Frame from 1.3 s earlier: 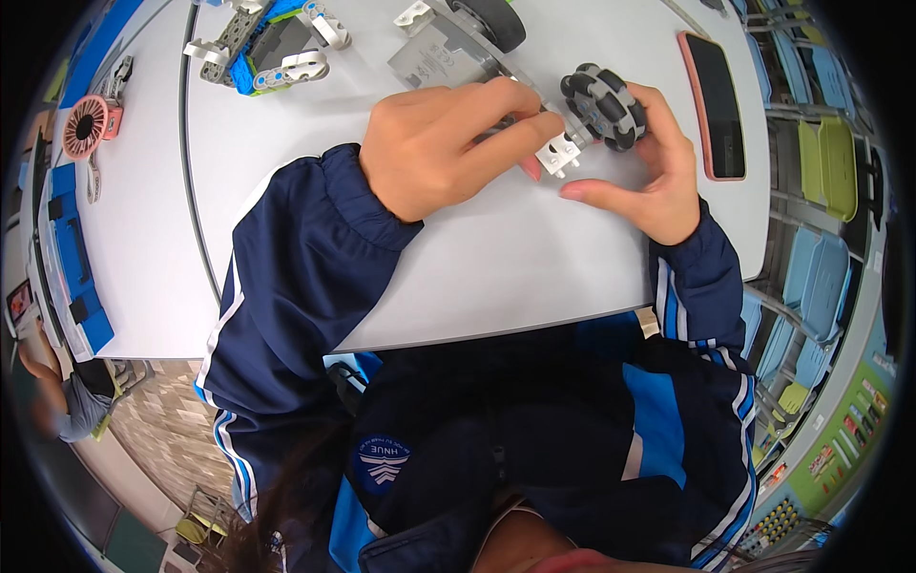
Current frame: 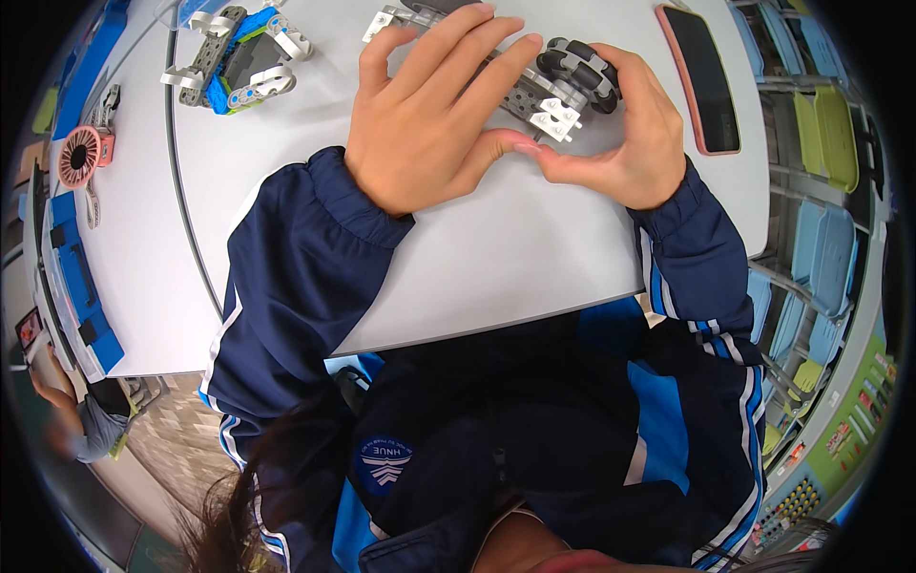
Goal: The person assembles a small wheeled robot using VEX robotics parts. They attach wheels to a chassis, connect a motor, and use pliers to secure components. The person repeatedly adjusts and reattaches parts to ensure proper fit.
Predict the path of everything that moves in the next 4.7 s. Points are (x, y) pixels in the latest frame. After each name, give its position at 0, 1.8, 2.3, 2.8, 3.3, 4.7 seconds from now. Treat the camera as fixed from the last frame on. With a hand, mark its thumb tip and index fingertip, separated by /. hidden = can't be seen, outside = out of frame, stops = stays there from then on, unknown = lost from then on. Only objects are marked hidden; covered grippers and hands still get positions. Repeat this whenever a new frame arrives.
gray motor and wheel assembly: (494, 69) (485, 99) stops
left hand: (515, 132)/(530, 53) (496, 137)/(533, 97) (499, 129)/(525, 92) (497, 127)/(508, 93) (494, 133)/(515, 104) (491, 125)/(514, 97)
right hand: (545, 142)/(585, 50) (543, 164)/(567, 55) (541, 149)/(565, 52) (543, 150)/(562, 65) (552, 157)/(568, 66) (513, 154)/(564, 52)

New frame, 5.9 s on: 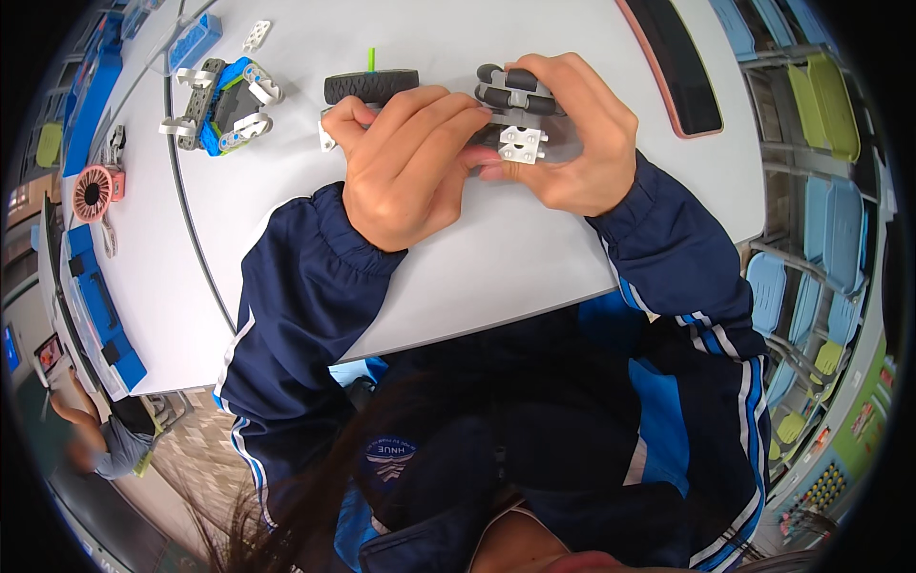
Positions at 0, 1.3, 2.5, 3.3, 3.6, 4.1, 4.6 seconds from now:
gray motor and wheel assembly: (437, 120) (444, 127) (453, 65) (397, 4) (420, 11) (437, 20) (439, 23)
left hand: (457, 142)/(479, 113) (497, 188)/(479, 108) (482, 159)/(491, 77) (412, 120)/(362, 52) (439, 144)/(415, 72) (435, 135)/(402, 73) (439, 139)/(412, 75)
right hand: (493, 164)/(513, 66) (495, 168)/(504, 81) (500, 114)/(533, 26) (550, 83)/(552, 72) (557, 81)/(551, 64) (563, 72)/(559, 34) (571, 116)/(555, 100)

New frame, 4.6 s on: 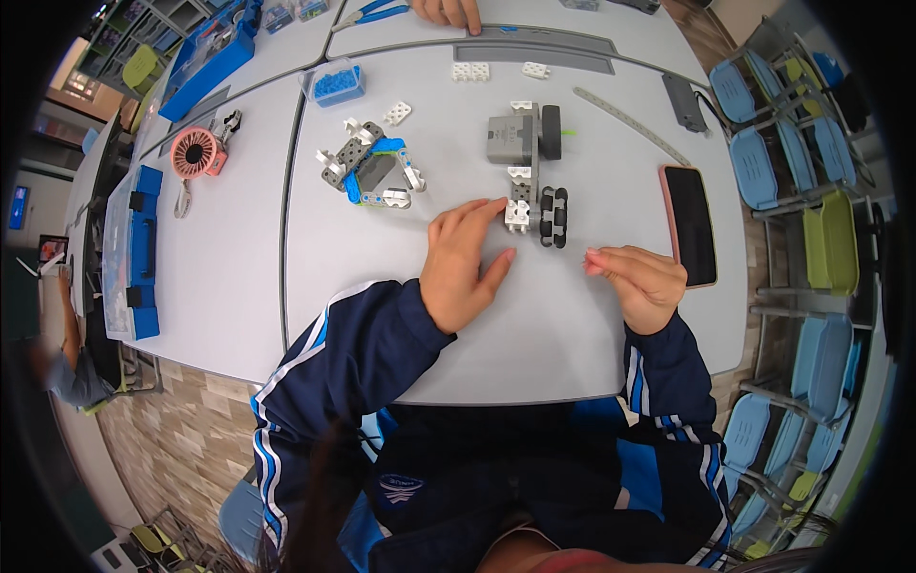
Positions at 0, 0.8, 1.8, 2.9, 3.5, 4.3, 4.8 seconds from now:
gray motor and wheel assembly: (532, 169) (535, 178) (542, 185) (560, 216) (558, 216) (554, 211) (556, 187)
gray perforated plate: outside outside outside (544, 199) (546, 199) (549, 206) (559, 194)
left hand: (506, 255)/(504, 202) (524, 251)/(524, 215) (504, 258)/(527, 222) (513, 255)/(525, 203) (513, 248)/(523, 206) (505, 255)/(518, 210) (497, 220)/(493, 170)
right hand: (601, 262)/(594, 249) (585, 82)/(581, 62) outside (580, 126)/(572, 120) (579, 138)/(573, 126) (589, 153)/(564, 146) (596, 169)/(583, 131)

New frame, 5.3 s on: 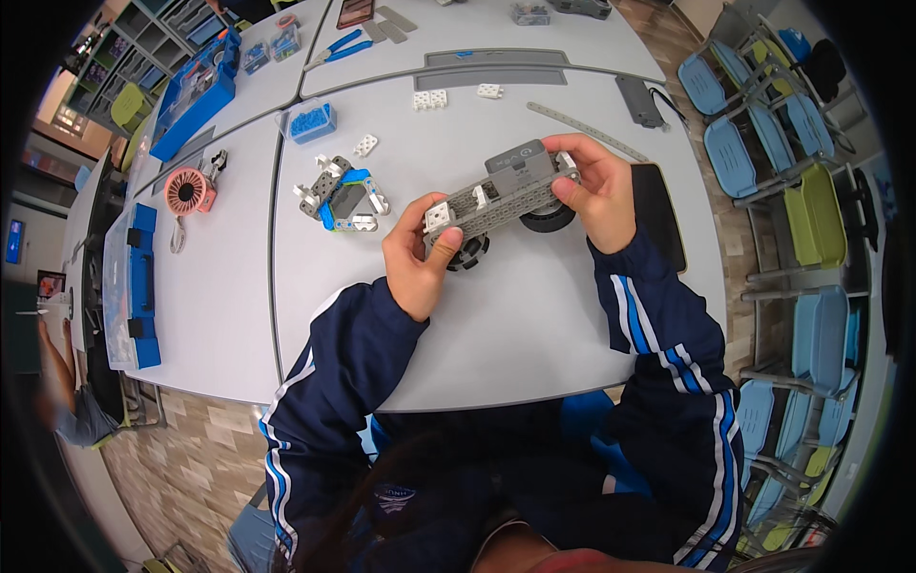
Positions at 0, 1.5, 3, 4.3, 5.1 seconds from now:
gray motor and wheel assembly: (508, 198) (503, 206) (528, 195) (504, 178) (504, 178)
gray perforated plate: (501, 212) (494, 208) (524, 188) (492, 174) (492, 174)
left hand: (458, 227)/(446, 197) (465, 213)/(462, 194) (494, 224)/(483, 227) (504, 253)/(474, 243) (506, 256)/(478, 246)
right hand: (551, 187)/(539, 144) (531, 187)/(523, 155) (535, 145)/(533, 122) unknown

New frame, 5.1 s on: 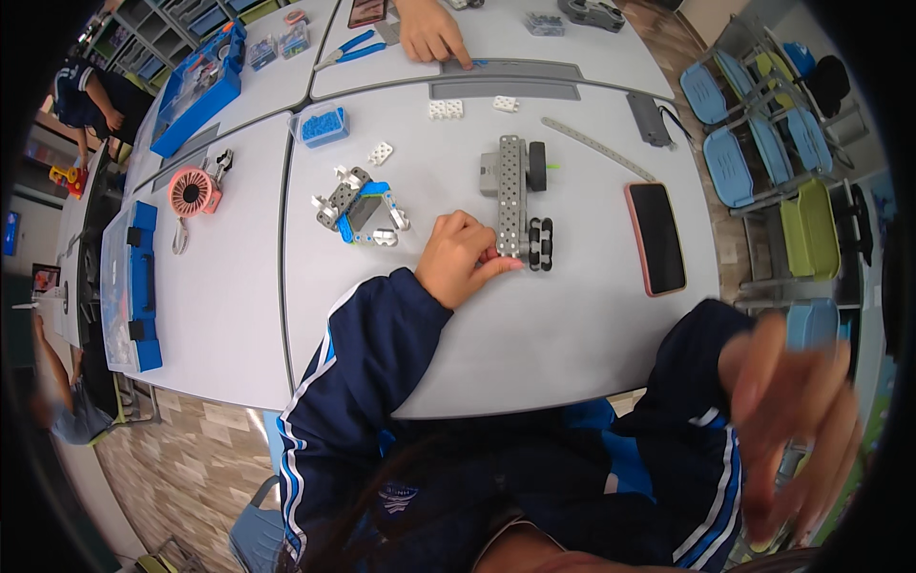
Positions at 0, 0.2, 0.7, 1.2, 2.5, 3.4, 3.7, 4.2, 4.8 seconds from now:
gray motor and wheel assembly: (521, 198) (521, 198) (521, 198) (521, 198) (521, 198) (521, 198) (521, 198) (543, 183) (536, 196)
gray perforated plate: (511, 198) (511, 198) (511, 198) (511, 198) (511, 198) (511, 198) (511, 198) (537, 182) (530, 196)
gray motor and wheel assembly: hidden outside outside outside (452, 303) (460, 307) (455, 311) (465, 309) (460, 305)
black rubber tire wheel: hidden hidden outside outside (472, 236) (494, 257) (486, 256) (498, 254) (491, 254)
left hand: (513, 269)/(486, 260) (507, 274)/(483, 262) (514, 284)/(491, 268) (515, 277)/(493, 263) (450, 317)/(484, 279) (455, 349)/(500, 316) (451, 344)/(495, 307) (451, 324)/(501, 304) (429, 310)/(480, 299)
right hand: (738, 510)/(796, 485) (601, 63)/(566, 29) (455, 22)/outside (500, 15)/(506, 3) (500, 383)/(502, 334) (502, 400)/(502, 373) (521, 372)/(538, 301) (552, 244)/(549, 209) (549, 259)/(532, 235)

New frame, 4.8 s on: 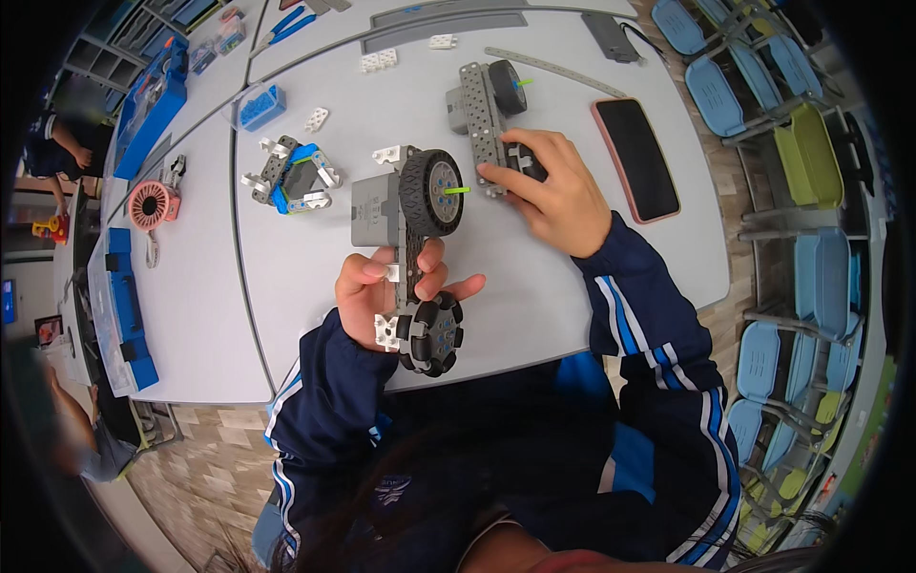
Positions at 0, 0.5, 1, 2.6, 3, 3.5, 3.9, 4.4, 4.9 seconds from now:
gray motor and wheel assembly: (490, 126) (496, 124) (490, 124) (468, 167) (452, 159) stops
gray perforated plate: (481, 126) (489, 126) (483, 126) (466, 174) (442, 163) stops
gray motor and wheel assembly: (406, 255) (406, 252) (402, 236) (431, 251) (423, 251) (437, 268) (432, 271) (428, 278) (434, 282)
black rubber tire wheel: (434, 192) (433, 188) (413, 180) (440, 204) (431, 198) (453, 226) (451, 233) (453, 242) (468, 236)
left hand: (372, 266)/(429, 245) (376, 257)/(408, 258) (401, 268)/(424, 213) (459, 292)/(457, 248) (447, 287)/(448, 245) (401, 258)/(468, 224) (400, 286)/(455, 242) (392, 308)/(441, 236) (406, 306)/(438, 216)
right hand: (518, 195)/(490, 168) (514, 195)/(494, 162) (509, 205)/(485, 159) (470, 97)/(458, 126) (453, 211)/(417, 140) (463, 273)/(429, 202) (460, 281)/(427, 202) (461, 285)/(434, 206) (476, 283)/(440, 201)

